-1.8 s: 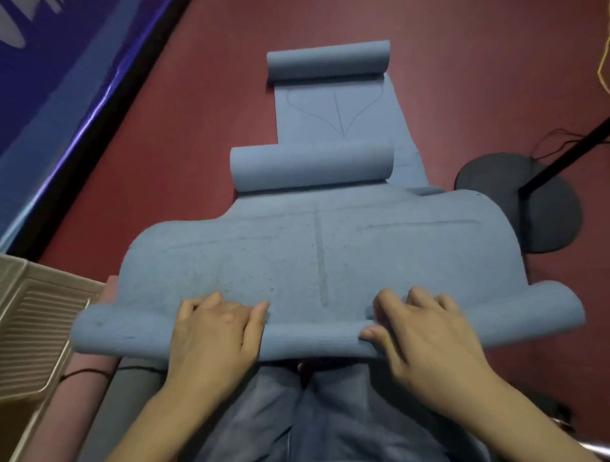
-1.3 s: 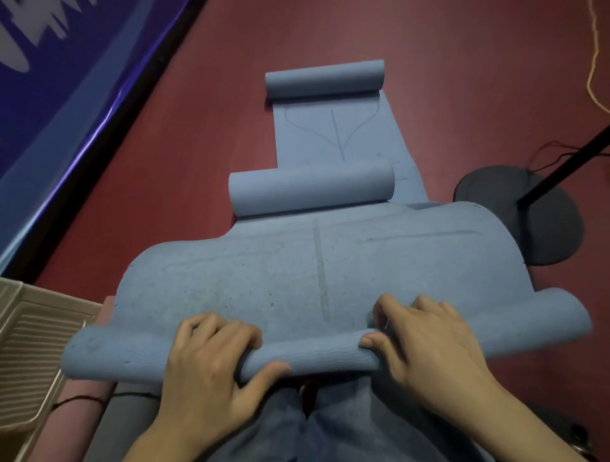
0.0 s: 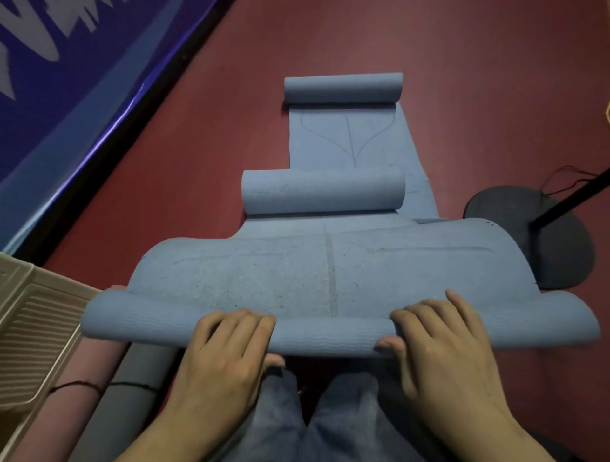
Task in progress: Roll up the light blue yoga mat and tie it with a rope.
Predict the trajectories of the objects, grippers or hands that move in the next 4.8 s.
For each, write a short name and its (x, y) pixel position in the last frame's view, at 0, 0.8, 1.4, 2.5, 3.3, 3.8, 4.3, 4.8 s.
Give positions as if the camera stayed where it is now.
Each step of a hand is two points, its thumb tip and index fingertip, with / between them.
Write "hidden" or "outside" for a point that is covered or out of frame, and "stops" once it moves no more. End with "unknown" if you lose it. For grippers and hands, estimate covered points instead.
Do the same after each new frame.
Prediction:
light blue yoga mat: (332, 291) (333, 296) (327, 286) (327, 272) (333, 306) (329, 292) (331, 288) (328, 281)
left hand: (280, 343)/(264, 316) (281, 341)/(282, 323) (259, 353)/(261, 324) (261, 337)/(279, 306) (283, 382)/(297, 328) (281, 340)/(291, 312) (300, 371)/(299, 308) (279, 351)/(300, 317)
right hand: (391, 330)/(402, 325) (385, 360)/(398, 333) (373, 340)/(382, 334) (372, 311)/(366, 304) (380, 385)/(371, 355) (354, 348)/(349, 317) (364, 381)/(369, 317) (371, 333)/(364, 305)

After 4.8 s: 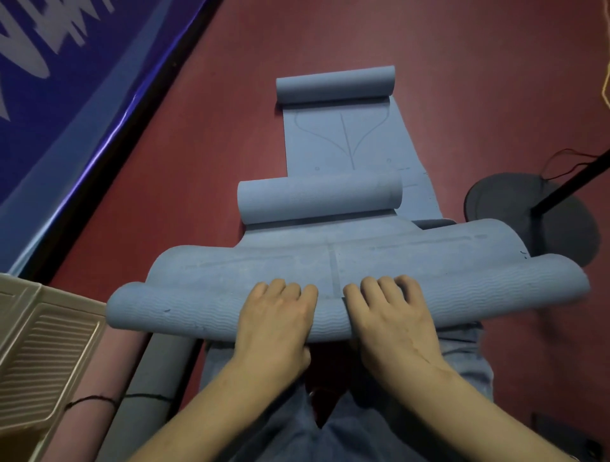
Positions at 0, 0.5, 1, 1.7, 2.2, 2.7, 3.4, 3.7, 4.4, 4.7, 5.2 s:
light blue yoga mat: (332, 284) (325, 273) (325, 264) (330, 252) (339, 292) (329, 329) (326, 318) (330, 311) (325, 302) (323, 294) (325, 290)
left hand: (287, 356)/(305, 322) (297, 335)/(300, 292) (277, 311)/(291, 286) (308, 287)/(304, 254) (299, 353)/(306, 324) (284, 434)/(295, 385) (272, 426)/(286, 383) (286, 420)/(299, 375) (290, 390)/(293, 330) (278, 358)/(290, 312) (298, 352)/(300, 303)
right hand: (377, 333)/(368, 307) (365, 311)/(350, 282) (363, 317)/(345, 286) (361, 271)/(357, 243) (393, 349)/(379, 320) (382, 439)/(357, 384) (355, 400)/(341, 354) (376, 402)/(355, 345) (366, 385)/(341, 339) (360, 380)/(341, 332) (376, 363)/(356, 300)

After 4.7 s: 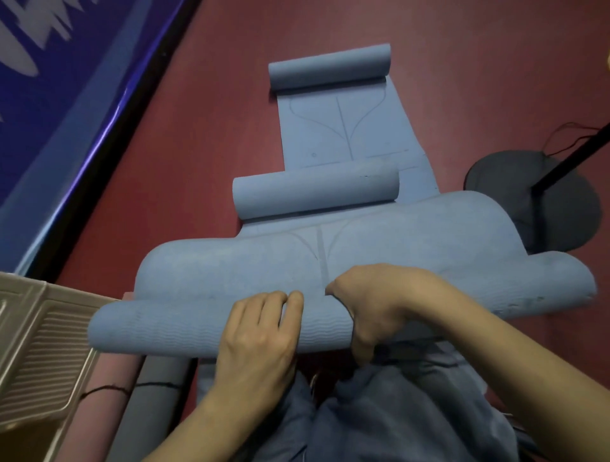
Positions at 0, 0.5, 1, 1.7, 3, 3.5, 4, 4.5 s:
light blue yoga mat: (320, 281) (322, 278) (321, 271) (323, 270) (317, 265) (332, 333) (326, 308) (322, 298)
left hand: (279, 345)/(289, 300) (298, 339)/(298, 291) (310, 331)/(304, 286) (301, 337)/(296, 261) (300, 298)/(295, 264) (298, 438)/(307, 385) (316, 401)/(307, 334) (304, 384)/(301, 328)
right hand: (359, 363)/(340, 318) (375, 347)/(353, 286) (362, 310)/(341, 275) (362, 316)/(344, 279) (339, 298)/(334, 258) (394, 423)/(364, 383) (364, 404)/(338, 346) (350, 373)/(340, 329)

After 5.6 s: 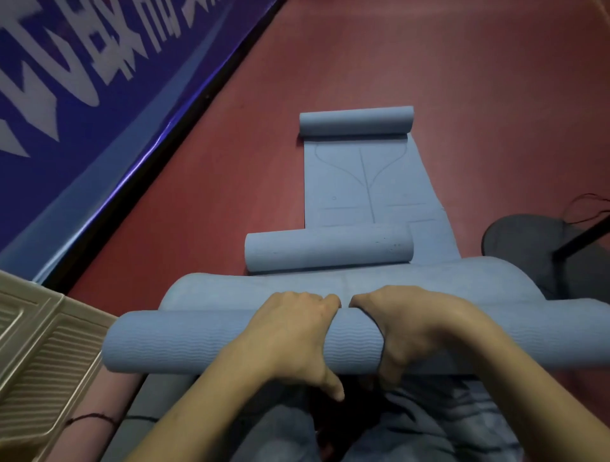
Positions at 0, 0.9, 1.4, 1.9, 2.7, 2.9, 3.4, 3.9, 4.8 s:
light blue yoga mat: (351, 319) (351, 317) (352, 319) (353, 315) (344, 300) (345, 297) (346, 292) (341, 287) (361, 270)
left hand: (345, 391)/(330, 319) (340, 378)/(330, 318) (341, 380)/(332, 320) (344, 377)/(337, 317) (350, 347)/(325, 297) (336, 360)/(322, 296) (326, 331)/(318, 284) (340, 330)/(336, 260) (290, 304)/(290, 259)
right hand: (384, 386)/(355, 326) (375, 385)/(355, 318) (373, 386)/(356, 318) (364, 369)/(354, 302) (374, 356)/(357, 307) (373, 353)/(354, 307) (356, 342)/(342, 267) (359, 326)/(357, 278) (424, 320)/(401, 248)

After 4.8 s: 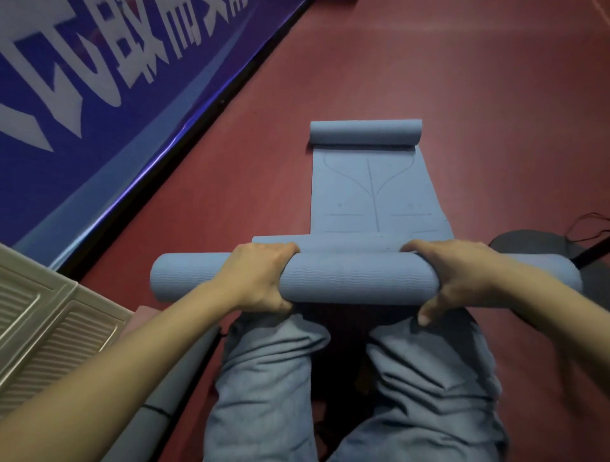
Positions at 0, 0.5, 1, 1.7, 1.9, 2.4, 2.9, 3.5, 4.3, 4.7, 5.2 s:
light blue yoga mat: (360, 276) (357, 298) (361, 342) (365, 322) (365, 320) (370, 307) (361, 296) (358, 285) (357, 331) (358, 319) (351, 307)
left hand: (292, 305)/(294, 262) (283, 335)/(289, 283) (282, 399)/(285, 336) (306, 376)/(302, 314) (295, 382)/(292, 319) (310, 352)/(307, 304) (324, 340)/(323, 252) (312, 328)/(299, 271) (294, 388)/(295, 325) (301, 363)/(312, 291) (309, 366)/(300, 288)
right hand: (418, 326)/(399, 258) (432, 343)/(416, 281) (450, 417)/(425, 333) (462, 375)/(418, 318) (451, 378)/(416, 304) (430, 349)/(420, 283) (434, 325)/(407, 267) (419, 322)/(405, 265) (430, 371)/(428, 311) (403, 363)/(416, 311) (406, 346)/(411, 290)

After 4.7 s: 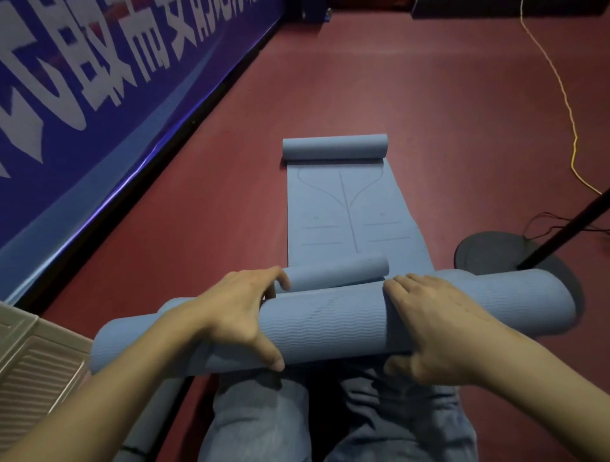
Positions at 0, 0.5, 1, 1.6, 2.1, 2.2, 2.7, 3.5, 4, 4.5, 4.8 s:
light blue yoga mat: (334, 319) (327, 309) (338, 309) (332, 336) (330, 320) (329, 315) (329, 310) (340, 344) (338, 323) (338, 305) (332, 297)
left hand: (281, 367)/(289, 297) (289, 371)/(278, 295) (288, 357)/(278, 298) (277, 403)/(277, 341) (279, 357)/(300, 283) (281, 348)/(296, 283) (305, 372)/(280, 302) (309, 414)/(275, 349) (302, 364)/(320, 268) (299, 296)/(294, 277) (309, 348)/(285, 288)
right hand: (378, 357)/(387, 306) (381, 342)/(382, 288) (395, 346)/(376, 283) (397, 382)/(369, 313) (385, 329)/(373, 283) (385, 332)/(375, 283) (384, 366)/(379, 291) (420, 401)/(392, 315) (389, 342)/(375, 271) (384, 355)/(363, 263) (378, 346)/(364, 272)

